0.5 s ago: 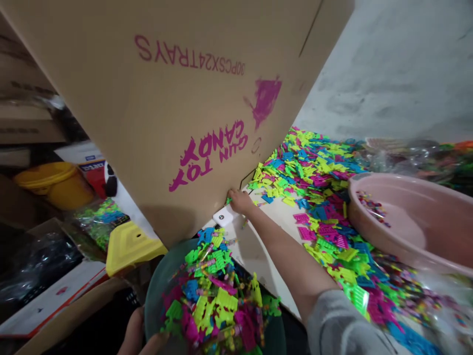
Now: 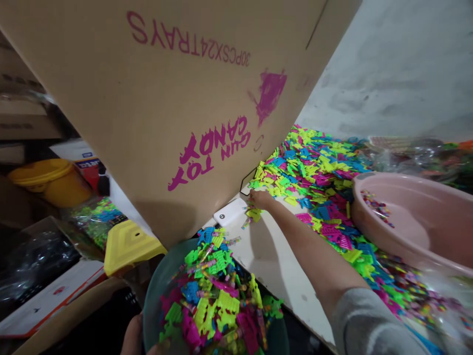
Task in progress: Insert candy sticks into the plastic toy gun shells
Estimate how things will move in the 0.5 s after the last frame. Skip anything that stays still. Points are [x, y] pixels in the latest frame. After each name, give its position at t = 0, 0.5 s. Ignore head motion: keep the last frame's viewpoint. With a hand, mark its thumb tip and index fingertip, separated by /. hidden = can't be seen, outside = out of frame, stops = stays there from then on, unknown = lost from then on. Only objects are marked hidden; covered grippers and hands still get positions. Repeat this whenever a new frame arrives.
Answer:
right hand: [247, 202]/[249, 197] [235, 246]/[238, 227]

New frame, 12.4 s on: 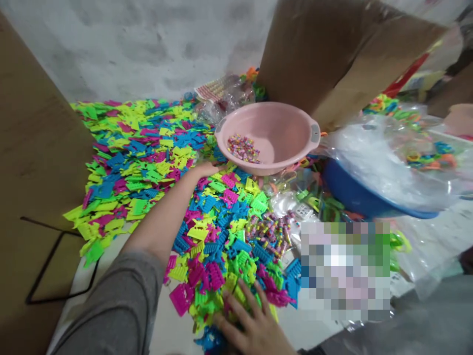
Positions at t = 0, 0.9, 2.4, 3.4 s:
heap of colorful toy gun shells: [214, 232] [218, 229] [201, 236] [196, 229]
left hand: [227, 167]/[221, 165] [236, 194]/[237, 189] [163, 207]/[179, 207] [137, 188]/[127, 179]
right hand: [223, 331]/[214, 307] [206, 293]/[198, 270] [217, 192]/[220, 196] [250, 301]/[243, 295]

